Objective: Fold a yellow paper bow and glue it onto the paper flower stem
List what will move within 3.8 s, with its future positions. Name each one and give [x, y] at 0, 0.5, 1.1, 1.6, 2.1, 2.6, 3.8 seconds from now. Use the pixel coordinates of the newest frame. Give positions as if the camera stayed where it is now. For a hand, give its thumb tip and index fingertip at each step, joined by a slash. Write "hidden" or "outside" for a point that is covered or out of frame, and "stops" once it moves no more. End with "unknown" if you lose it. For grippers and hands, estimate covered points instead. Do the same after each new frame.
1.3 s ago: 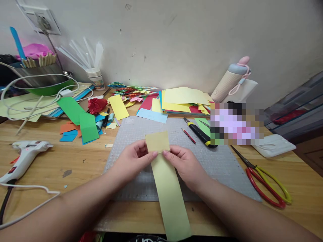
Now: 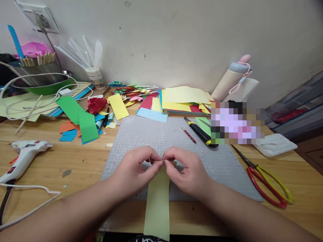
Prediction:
pale yellow paper strip: [157, 200] [162, 193] [156, 200] [163, 194] [168, 161] [175, 160] [187, 165]
left hand: [161, 162]/[160, 166] [156, 155]/[153, 162] [149, 165]/[150, 169] [160, 171]/[167, 149] [141, 143]/[140, 132] [146, 151]/[155, 150] [145, 151]/[154, 149]
right hand: [167, 162]/[164, 166] [178, 150]/[176, 153] [163, 167]/[164, 174] [167, 146]/[173, 154] [171, 156]/[166, 146] [181, 151]/[177, 150] [193, 158]/[192, 157]

